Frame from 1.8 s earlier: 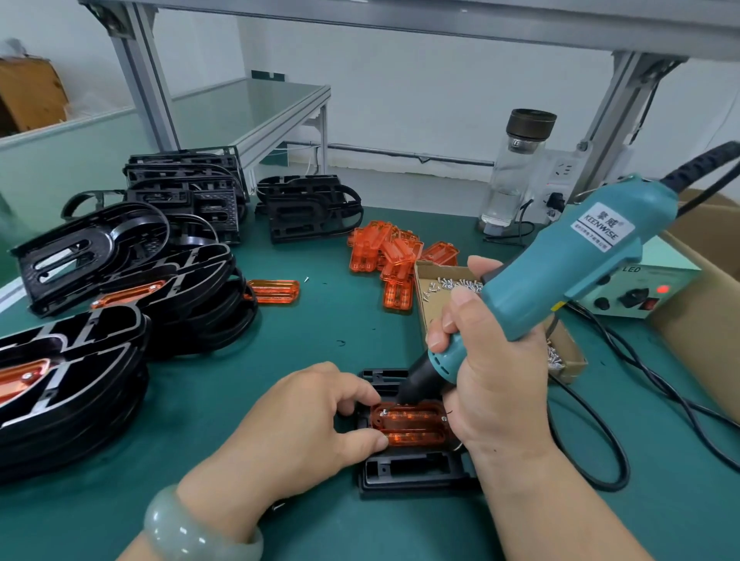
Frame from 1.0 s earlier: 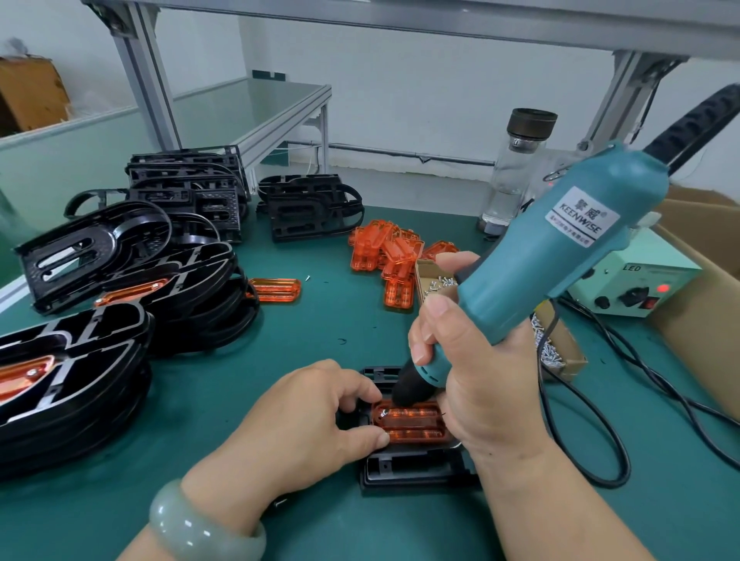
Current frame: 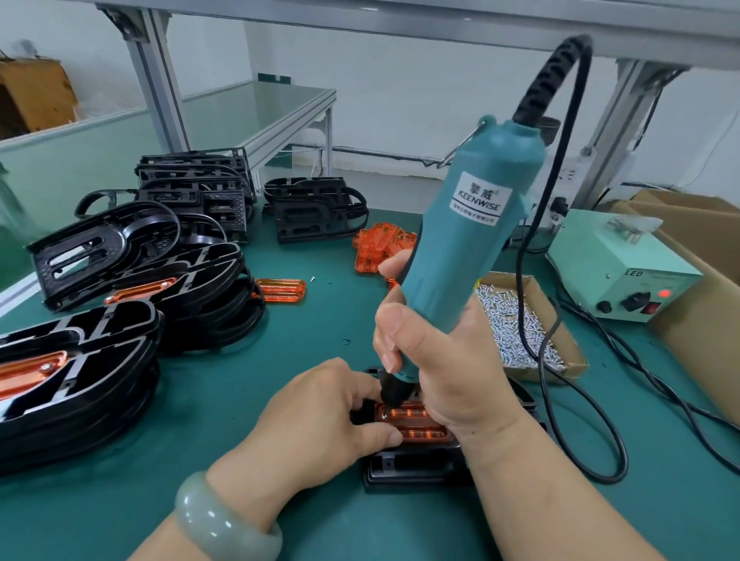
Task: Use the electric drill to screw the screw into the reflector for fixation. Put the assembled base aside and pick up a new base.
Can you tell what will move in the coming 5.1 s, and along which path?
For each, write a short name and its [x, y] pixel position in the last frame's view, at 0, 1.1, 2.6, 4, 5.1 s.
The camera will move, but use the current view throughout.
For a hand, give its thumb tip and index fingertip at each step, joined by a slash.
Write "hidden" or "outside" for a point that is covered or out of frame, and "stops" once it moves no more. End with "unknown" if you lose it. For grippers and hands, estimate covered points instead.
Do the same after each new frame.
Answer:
teal electric screwdriver: [462, 249] [511, 275] [611, 289] [578, 294] [573, 287]
black plastic base: [430, 434] [431, 433] [367, 402] [170, 253] [153, 260]
orange reflector: [414, 422] [415, 424] hidden hidden [124, 275]
black plastic base: [105, 250] [105, 250] [105, 250] [105, 250] [123, 219]
left hand: [411, 435]/[405, 415] [410, 433]/[404, 398] [428, 465]/[424, 351] [215, 291]/[249, 199] [154, 245]/[131, 203]
right hand: [380, 308]/[383, 271] [405, 322]/[414, 284] [557, 266]/[557, 242] [553, 268]/[549, 250] [538, 272]/[531, 255]

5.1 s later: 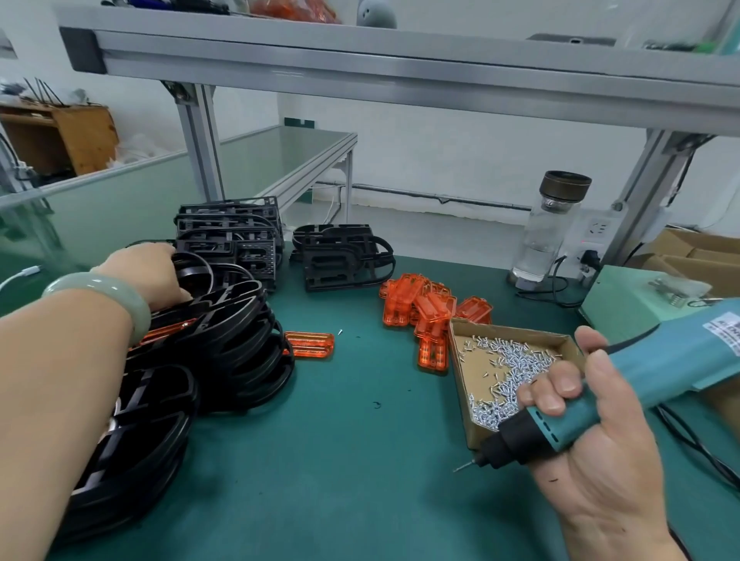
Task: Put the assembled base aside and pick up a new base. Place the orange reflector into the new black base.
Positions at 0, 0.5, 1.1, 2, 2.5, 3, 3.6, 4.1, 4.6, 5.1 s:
teal electric screwdriver: [636, 376] [628, 372] [642, 378] [681, 380] [685, 381] [686, 381] [673, 375] [667, 376] [666, 377] [652, 379]
black plastic base: [162, 272] [166, 270] [342, 219] [365, 401] [380, 460] [382, 469] [412, 489] stops
orange reflector: [432, 354] [432, 354] [432, 354] [432, 354] [432, 354] [432, 354] [432, 354] [409, 348] [390, 356] [390, 410]
left hand: [189, 296]/[170, 254] [189, 288]/[164, 242] [364, 239]/[361, 162] [398, 409]/[400, 386] [433, 502]/[439, 428] [395, 546]/[386, 384] [413, 358]/[423, 323] [410, 364]/[394, 357] [386, 368]/[382, 347] [377, 419]/[386, 386]
right hand: [593, 354]/[586, 336] [583, 355]/[576, 333] [598, 353]/[596, 334] [639, 347]/[629, 330] [649, 347]/[636, 330] [647, 348]/[630, 331] [639, 349]/[628, 330] [628, 351]/[615, 331] [629, 351]/[615, 332] [615, 350]/[602, 332]

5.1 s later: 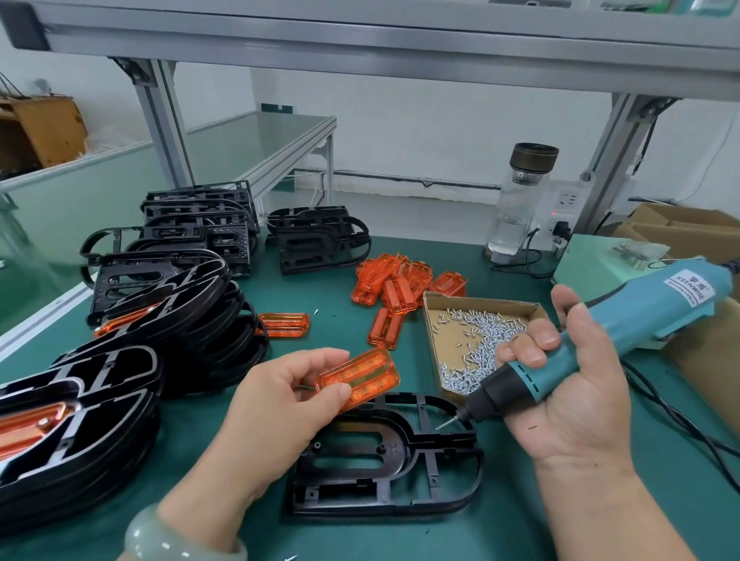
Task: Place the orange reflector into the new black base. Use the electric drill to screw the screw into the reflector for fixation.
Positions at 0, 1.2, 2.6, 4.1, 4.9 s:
black plastic base: [385, 455] [385, 455] [387, 454] [418, 468] [418, 468]
orange reflector: [358, 379] [320, 383] [355, 448] [383, 461] [383, 461]
left hand: [348, 389]/[354, 356] [315, 358]/[340, 329] [342, 452]/[339, 451] [449, 320]/[455, 320] [361, 377]/[366, 387]

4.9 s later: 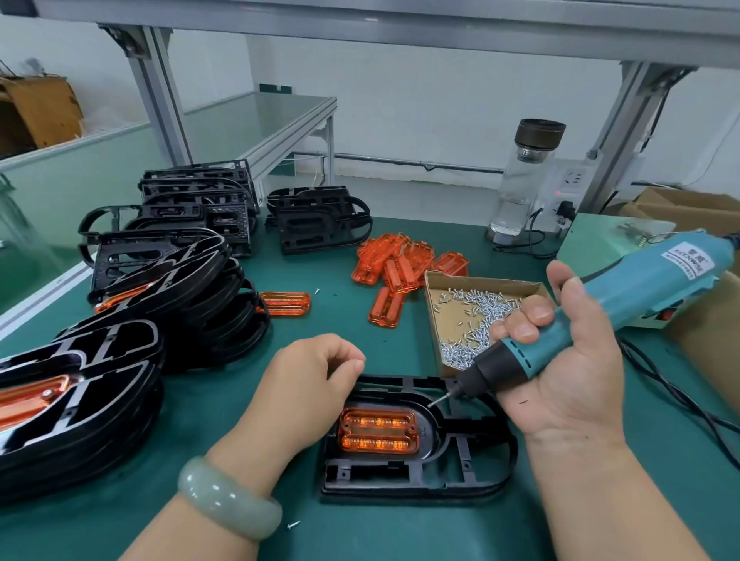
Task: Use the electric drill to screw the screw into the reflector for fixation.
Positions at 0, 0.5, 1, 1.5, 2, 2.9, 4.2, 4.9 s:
teal electric screwdriver: [601, 307] [597, 307] [608, 310] [630, 323] [633, 325] [646, 320] [590, 283] [545, 262]
small silver screw: hidden hidden hidden hidden [424, 365] [416, 373] [420, 422] [418, 428]
left hand: [362, 353]/[367, 363] [354, 341]/[361, 332] [364, 344]/[370, 330] [410, 363]/[417, 357] [438, 359]/[443, 357] [438, 361]/[425, 332] [389, 430]/[406, 422] [386, 431]/[404, 422]
right hand: [565, 280]/[552, 267] [557, 285]/[548, 270] [561, 286]/[552, 270] [605, 277]/[596, 272] [608, 277]/[600, 277] [613, 283]/[599, 267] [507, 286]/[509, 272] [456, 294]/[460, 272]

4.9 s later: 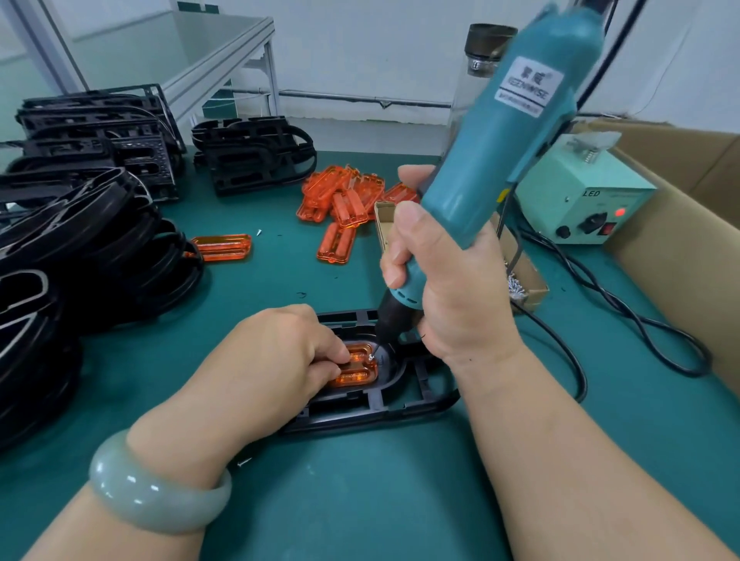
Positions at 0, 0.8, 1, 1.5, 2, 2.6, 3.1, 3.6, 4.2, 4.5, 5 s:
teal electric screwdriver: [486, 162] [445, 149] [462, 157] [493, 167] [520, 166] [578, 168] [572, 177] [576, 184] [571, 218] [570, 221] [563, 232]
black plastic base: [370, 370] [368, 368] [369, 368] [371, 368] [380, 363] [388, 364] stops
left hand: [338, 364]/[356, 354] [342, 360]/[358, 350] [341, 359]/[356, 350] [343, 361]/[358, 351] [356, 353]/[371, 344] [372, 297]/[377, 307] [413, 267]/[398, 266] [383, 203]/[393, 208] [335, 290]/[335, 273] [350, 293]/[341, 275] [364, 284]/[378, 301]
right hand: [394, 207]/[397, 182] [344, 240]/[353, 204] [362, 245]/[365, 220] [375, 240]/[373, 204] [389, 240]/[390, 196] [491, 191]/[489, 167] [480, 193]/[478, 171] [489, 192]/[490, 170] [506, 194]/[516, 185] [510, 194]/[519, 187] [519, 193]/[524, 193]

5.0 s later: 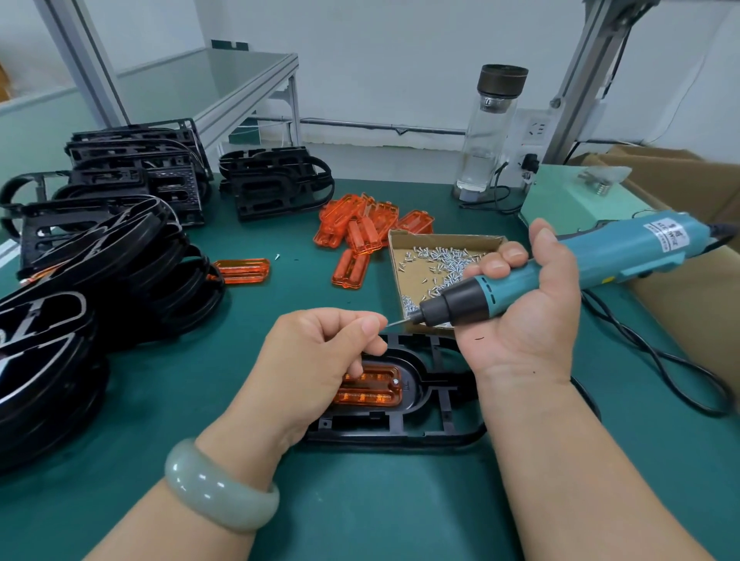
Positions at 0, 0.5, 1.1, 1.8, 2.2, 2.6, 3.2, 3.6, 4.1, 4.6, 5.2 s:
teal electric screwdriver: [572, 266] [567, 269] [572, 267] [571, 264] [561, 245] [525, 231] [514, 227] [408, 187] [445, 192] [432, 201] [468, 211]
black plastic base: [398, 391] [398, 391] [398, 391] [398, 391] [416, 396] [426, 400] stops
orange reflector: [365, 385] [365, 385] [365, 385] [365, 385] [384, 390] [399, 393] stops
small silver screw: [395, 382] [395, 382] [395, 382] [395, 382] [417, 386] [432, 388] hidden hidden hidden hidden hidden
small silver screw: [383, 327] [389, 326] [388, 328] [383, 334] [382, 360] [374, 382] [371, 385] [370, 387] stops
left hand: [376, 312]/[389, 328] [385, 315]/[395, 342] [387, 316]/[397, 351] [343, 342]/[346, 324] [359, 410]/[357, 370] [379, 410]/[373, 371] [381, 409]/[375, 374] [383, 411]/[372, 390] [390, 408]/[391, 383] [395, 411]/[405, 382] [393, 408]/[393, 386]
right hand: [528, 227]/[533, 228] [524, 231]/[528, 233] [527, 229]/[531, 238] [525, 228]/[529, 238] [492, 231]/[499, 225] [449, 241]/[454, 227] [426, 247]/[434, 229] [337, 268]/[332, 227] [365, 266]/[362, 233] [343, 285]/[350, 246] [366, 280]/[363, 242]

